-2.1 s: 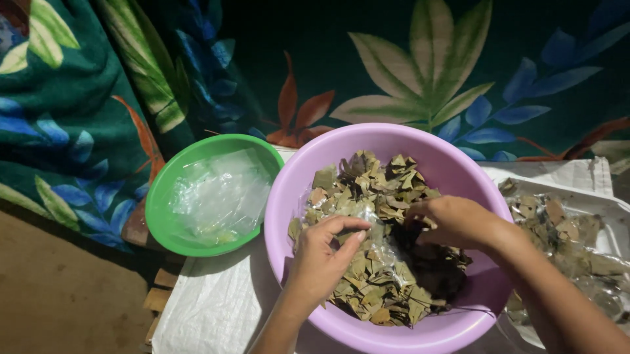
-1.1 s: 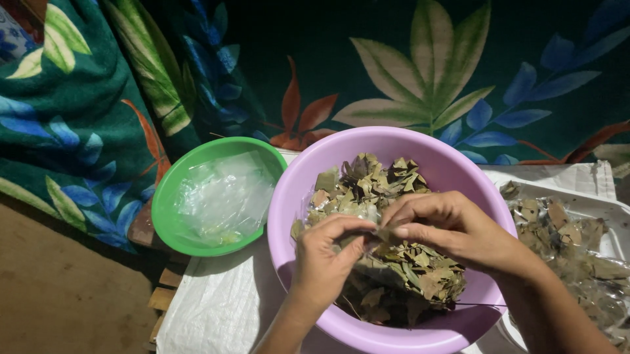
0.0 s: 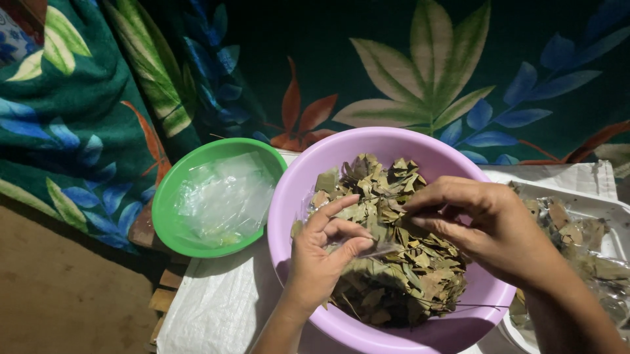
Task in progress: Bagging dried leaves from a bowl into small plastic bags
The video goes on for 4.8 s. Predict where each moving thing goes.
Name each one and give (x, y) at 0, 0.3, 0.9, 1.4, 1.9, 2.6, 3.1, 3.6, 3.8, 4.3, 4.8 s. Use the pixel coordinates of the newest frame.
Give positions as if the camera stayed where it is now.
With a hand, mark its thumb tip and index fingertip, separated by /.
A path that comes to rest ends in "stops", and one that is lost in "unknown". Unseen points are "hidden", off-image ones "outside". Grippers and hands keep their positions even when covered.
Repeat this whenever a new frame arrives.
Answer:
small clear plastic bag: (370, 251) (373, 252) (370, 256) (371, 256) (380, 260) (381, 262) (382, 266) (379, 267) (378, 262) (381, 247) (380, 247)
small bunch of dried leaves: (404, 218) (400, 234) (401, 213) (394, 238) (409, 251) (407, 259) (406, 251) (397, 243) stops
left hand: (371, 241)/(356, 197) (374, 245)/(355, 199) (378, 249)/(361, 202) (377, 248)/(359, 202) (381, 256)/(365, 208) (383, 255)/(371, 209) (386, 261)/(376, 214) (391, 263)/(382, 215) (386, 258)/(376, 211) (380, 246)/(365, 198) (372, 245)/(376, 231)
right hand: (421, 224)/(404, 209) (411, 240)/(400, 229) (410, 218)/(414, 209) (400, 244)/(405, 238) (414, 257)/(416, 249) (419, 263)/(419, 259) (416, 259)/(415, 248) (394, 239)/(397, 239) (397, 238)/(396, 236) (398, 265)/(391, 248) (408, 255)/(402, 250)

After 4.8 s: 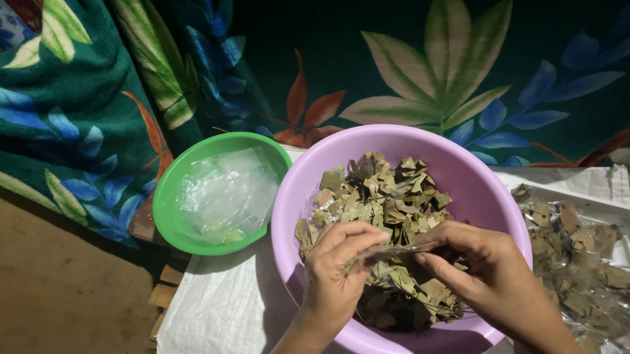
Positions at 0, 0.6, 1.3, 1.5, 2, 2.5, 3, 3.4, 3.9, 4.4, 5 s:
small clear plastic bag: (389, 252) (384, 242) (398, 254) (400, 255) (400, 259) (387, 255) (386, 252) (386, 264) (387, 271) (419, 258) (628, 304)
small bunch of dried leaves: (408, 251) (437, 237) (421, 248) (420, 252) (410, 259) (389, 254) (391, 252) (390, 264) (405, 262) (419, 259) (622, 303)
left hand: (380, 249)/(386, 236) (377, 251)/(383, 246) (384, 261)/(389, 262) (379, 259)/(386, 256) (380, 263)/(385, 262) (393, 270)/(398, 263) (385, 266)/(382, 231) (387, 265)/(391, 259) (390, 280)/(398, 270) (374, 272)/(376, 257) (378, 278)/(379, 262)
right hand: (418, 261)/(412, 256) (454, 242)/(462, 234) (436, 257)/(444, 259) (440, 261)/(443, 257) (431, 263)/(437, 264) (409, 263)/(393, 255) (421, 263)/(415, 243) (406, 284)/(406, 225) (391, 274)/(396, 270) (443, 266)/(442, 262) outside

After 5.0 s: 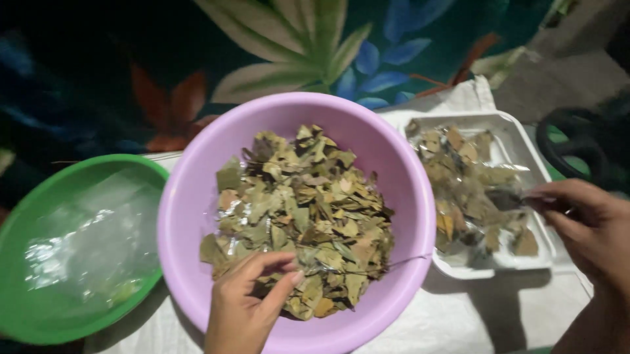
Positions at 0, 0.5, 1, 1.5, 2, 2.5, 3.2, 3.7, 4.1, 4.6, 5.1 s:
small clear plastic bag: (512, 200) (521, 242) hidden hidden hidden hidden hidden hidden hidden hidden hidden
small bunch of dried leaves: (508, 200) (521, 242) hidden hidden hidden hidden hidden hidden hidden hidden hidden
small stack of dried leaf pieces: hidden hidden hidden hidden hidden (286, 213) (246, 250) (244, 257) (253, 252) (249, 264) (255, 269)
left hand: (299, 275)/(296, 257) (295, 276)/(292, 258) (264, 259)/(264, 238) (199, 264)/(190, 229) (211, 270)/(198, 236) (197, 267)/(192, 235) (247, 259)/(244, 261) (251, 259)/(236, 257) (254, 265)/(251, 259) (265, 264)/(230, 236) (257, 264)/(232, 251)
right hand: (533, 206)/(533, 192) (540, 246)/(534, 240) (468, 221)/(442, 189) (293, 283)/(245, 258) (368, 193)/(352, 202) (288, 221)/(310, 218) (260, 266)/(276, 259) (274, 208)/(254, 208) (278, 258)/(281, 259) (249, 281)/(245, 260) (260, 243)/(248, 234)

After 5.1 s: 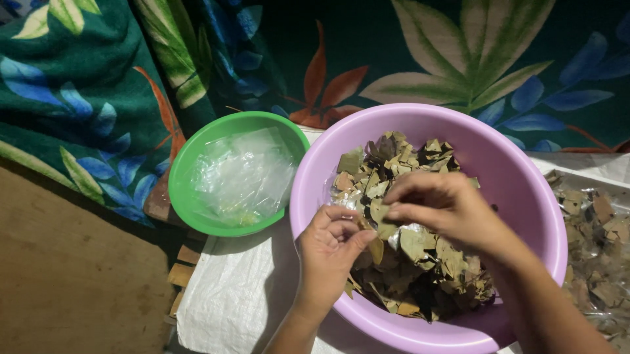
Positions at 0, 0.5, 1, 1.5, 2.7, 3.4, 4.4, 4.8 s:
small stack of dried leaf pieces: (372, 239) (386, 234) (380, 228) (377, 226) (386, 223) (382, 222) (394, 251) (412, 245)
left hand: (376, 235)/(359, 216) (380, 236)/(371, 220) (395, 238)/(381, 217) (379, 228)/(377, 208) (384, 236)/(366, 186) (383, 236)/(381, 214) (399, 253)/(404, 243) (419, 265)/(417, 239)
right hand: (389, 218)/(382, 206) (375, 238)/(372, 235) (391, 243)/(387, 241) (396, 239)/(384, 226) (390, 224)/(390, 218) (387, 225)/(387, 224) (405, 277)/(400, 257) (424, 252)/(425, 247)

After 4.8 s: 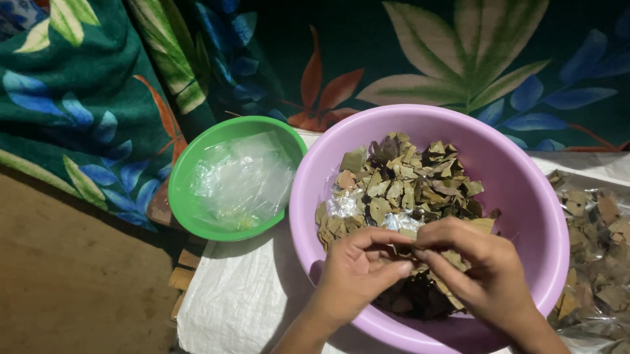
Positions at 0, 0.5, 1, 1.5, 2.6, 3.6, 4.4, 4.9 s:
small stack of dried leaf pieces: (406, 248) (408, 256) (442, 230) (485, 226) (421, 225) (441, 224) (429, 232) (418, 233)
small clear plastic bag: hidden hidden hidden (250, 194) (399, 246) (389, 247) (388, 245) (388, 251)
left hand: (413, 268)/(411, 241) (404, 261)/(403, 252) (267, 186)/(258, 173) (245, 193)/(253, 192) (404, 207)/(403, 195) (394, 230)/(389, 218) (403, 241)/(386, 194) (409, 253)/(379, 193)
right hand: (418, 255)/(419, 250) (419, 263)/(419, 259) (451, 238)/(448, 233) (497, 240)/(499, 233) (431, 227)/(431, 222) (450, 228)/(450, 221) (441, 236)/(443, 230) (431, 242)/(433, 236)

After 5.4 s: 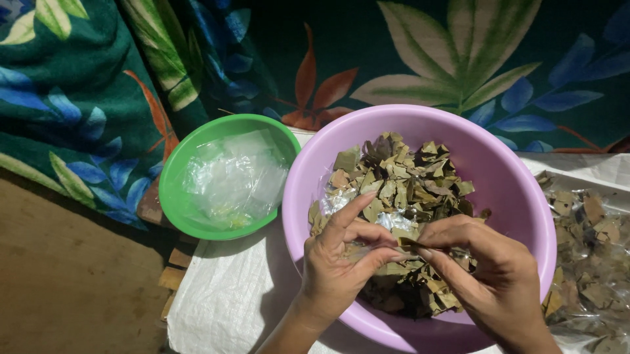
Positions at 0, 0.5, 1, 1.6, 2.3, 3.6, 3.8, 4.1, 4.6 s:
small stack of dried leaf pieces: (408, 243) (399, 253) (418, 249) (412, 269) (395, 259) (417, 256) (439, 241) (432, 238) (410, 246)
small clear plastic bag: (382, 258) (382, 270) (381, 272) (390, 286) (389, 280) (390, 254) (393, 250) (393, 254) (386, 260)
left hand: (402, 254)/(370, 193) (409, 271)/(386, 206) (395, 257)/(369, 192) (406, 280)/(385, 210) (404, 275)/(383, 213) (392, 251)/(393, 246) (391, 249)/(388, 244) (394, 251)/(386, 247) (388, 253)/(381, 251)
right hand: (421, 254)/(424, 251) (410, 258)/(413, 249) (432, 263)/(429, 249) (424, 281)/(415, 275) (406, 265)/(403, 267) (432, 269)/(430, 266) (457, 248)/(450, 244) (447, 246)/(446, 239) (424, 261)/(419, 248)

